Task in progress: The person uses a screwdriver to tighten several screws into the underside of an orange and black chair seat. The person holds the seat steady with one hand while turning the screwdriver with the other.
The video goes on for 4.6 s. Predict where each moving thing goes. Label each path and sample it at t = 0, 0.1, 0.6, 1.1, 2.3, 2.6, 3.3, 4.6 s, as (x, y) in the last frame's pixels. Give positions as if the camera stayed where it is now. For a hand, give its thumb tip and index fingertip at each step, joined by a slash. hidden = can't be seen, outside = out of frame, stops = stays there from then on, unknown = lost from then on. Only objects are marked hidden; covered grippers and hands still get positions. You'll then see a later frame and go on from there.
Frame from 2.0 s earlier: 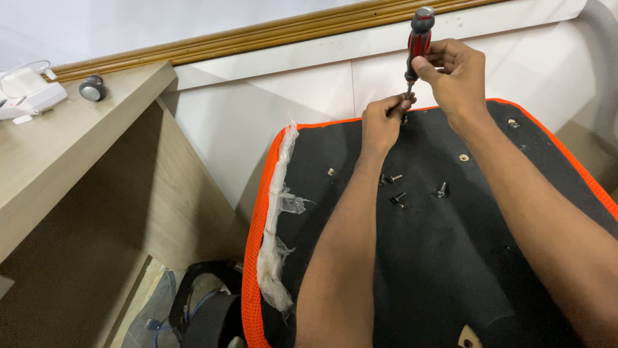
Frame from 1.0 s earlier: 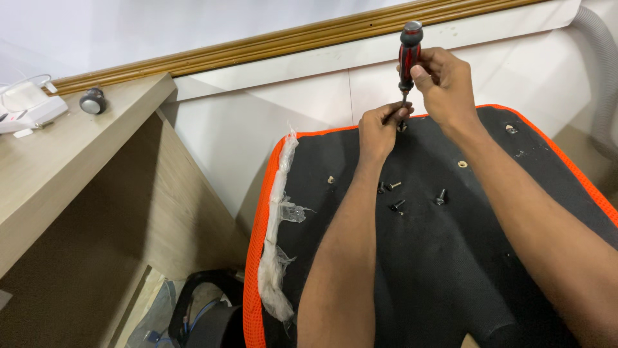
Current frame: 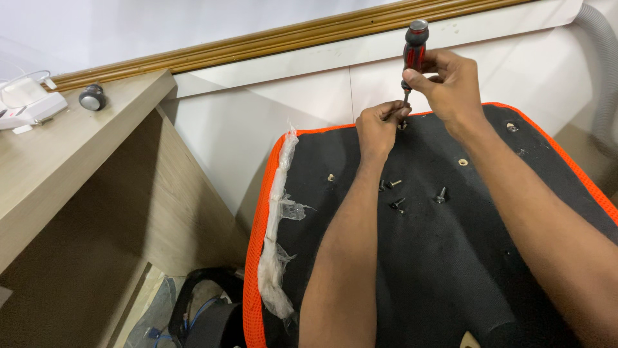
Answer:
red and black screwdriver: (412, 64) (414, 63) (406, 63) (401, 69) (416, 64) (413, 62) (409, 66) (407, 64)
right hand: (407, 74)/(411, 60) (410, 72)/(410, 59) (408, 71)/(407, 65) (409, 73)/(403, 64) (410, 77)/(410, 62) (412, 74)/(409, 61) (414, 73)/(406, 66) (403, 85)/(405, 72)

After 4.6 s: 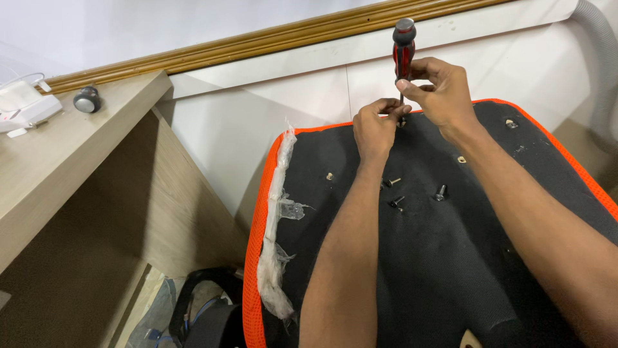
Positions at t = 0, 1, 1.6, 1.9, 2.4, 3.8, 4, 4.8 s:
red and black screwdriver: (403, 63) (409, 61) (411, 61) (405, 65) (399, 66) (417, 59) (416, 58) (397, 64)
right hand: (399, 84)/(401, 70) (409, 79)/(403, 66) (411, 79)/(407, 64) (402, 84)/(403, 73) (402, 83)/(400, 73) (412, 78)/(410, 63) (413, 76)/(409, 61) (406, 75)/(407, 60)

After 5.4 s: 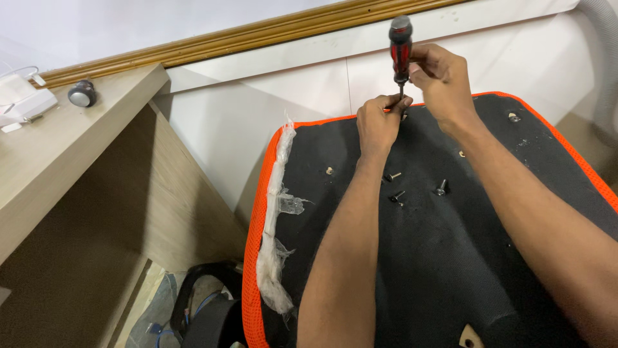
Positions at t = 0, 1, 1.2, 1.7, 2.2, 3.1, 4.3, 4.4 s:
red and black screwdriver: (401, 61) (421, 48) (420, 46) (418, 48) (412, 52) (417, 50) (467, 46) (469, 56)
left hand: (410, 98)/(404, 98) (408, 100)/(406, 97) (408, 99)/(411, 95) (408, 98)/(405, 96) (408, 101)/(408, 100) (411, 98)/(416, 96) (401, 107)/(402, 100) (397, 101)/(398, 97)
right hand: (409, 67)/(401, 55) (412, 67)/(411, 55) (418, 66)/(410, 54) (415, 66)/(414, 54) (409, 69)/(411, 57) (414, 67)/(413, 53) (458, 52)/(455, 44) (460, 59)/(456, 57)

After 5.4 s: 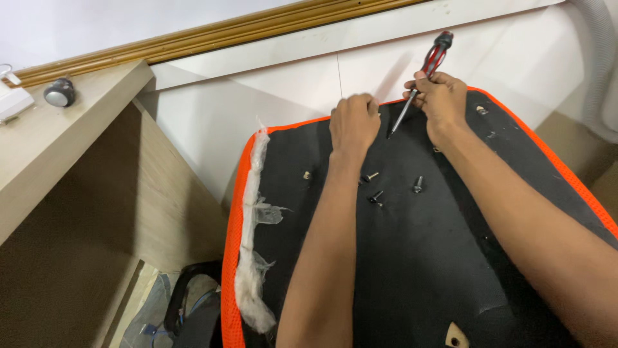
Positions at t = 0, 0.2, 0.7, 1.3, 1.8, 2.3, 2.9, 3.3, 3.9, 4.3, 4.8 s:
red and black screwdriver: (428, 70) (428, 69) (404, 75) (430, 54) (442, 46) (435, 48) (449, 49) (480, 49) (492, 52) (496, 52) (489, 56)
orange and black chair seat: (413, 231) (413, 228) (395, 229) (379, 231) (398, 219) stops
small metal screw: (481, 109) (481, 109) (481, 109) (481, 109) (481, 109) (481, 109) (441, 102) hidden hidden hidden hidden
left hand: (372, 102)/(372, 107) (382, 102)/(373, 108) (347, 108)/(339, 115) (328, 116)/(323, 124) (347, 110)/(346, 106) (408, 114)/(407, 100) (439, 107)/(438, 98) (455, 99)/(452, 96) (474, 103)/(470, 99) (474, 103)/(472, 97) (473, 109)/(473, 108)
right hand: (418, 72)/(414, 79) (420, 72)/(416, 79) (398, 79)/(396, 80) (419, 55)/(426, 50) (432, 54)/(445, 41) (422, 59)/(436, 45) (440, 60)/(448, 49) (468, 59)/(475, 47) (476, 60)/(487, 60) (487, 58)/(486, 55) (479, 69)/(488, 69)

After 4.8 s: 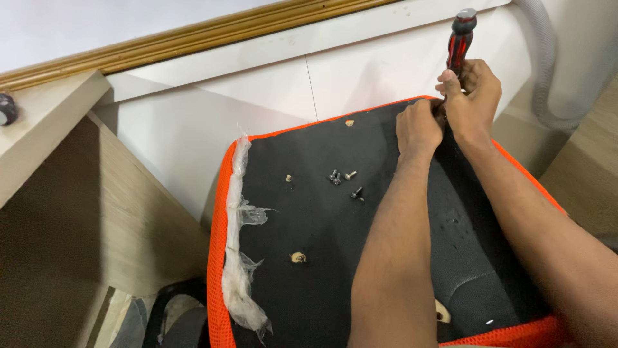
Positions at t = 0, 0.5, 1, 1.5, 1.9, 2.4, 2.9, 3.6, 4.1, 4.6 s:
red and black screwdriver: (454, 61) (457, 66) (454, 68) (441, 70) (446, 64) (453, 67) (455, 67) (458, 71) (451, 69) (457, 67)
left hand: (442, 110)/(442, 109) (437, 114)/(436, 113) (433, 112)/(431, 114) (436, 108)/(433, 113) (432, 118)/(434, 116) (437, 113)/(441, 105) (434, 106)/(437, 109) (441, 107)/(444, 98) (435, 105)/(437, 102) (442, 103)/(438, 99)
right hand: (445, 72)/(453, 73) (454, 78)/(442, 76) (442, 79)/(445, 75) (438, 83)/(431, 73) (439, 79)/(448, 69) (456, 77)/(445, 73) (440, 90)/(445, 88) (448, 96)/(446, 95) stops

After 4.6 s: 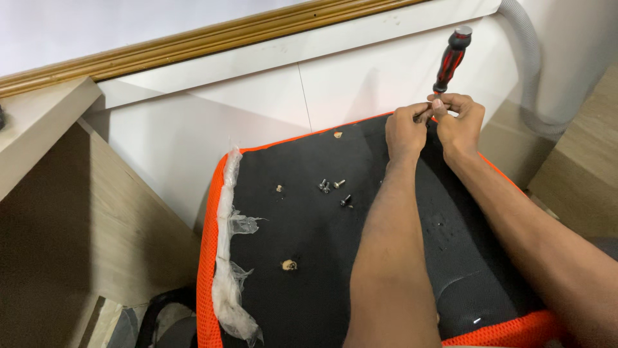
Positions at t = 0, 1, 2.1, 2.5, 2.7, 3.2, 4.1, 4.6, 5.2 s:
red and black screwdriver: (445, 74) (450, 73) (451, 68) (460, 71) (471, 70) (475, 68) (468, 65) (474, 66) (453, 67)
left hand: (431, 110)/(428, 106) (432, 101)/(427, 95) (465, 87)/(449, 95) (470, 93)/(458, 91) (459, 94)/(459, 77) (470, 93)/(467, 76) (466, 91)/(458, 88) (464, 95)/(461, 89) (459, 96)/(448, 98)
right hand: (434, 102)/(432, 100) (438, 100)/(436, 99) (449, 99)/(445, 91) (453, 104)/(454, 99) (456, 101)/(457, 96) (458, 105)/(459, 100) (457, 101)/(459, 98) (459, 100)/(463, 98) (452, 103)/(456, 101)

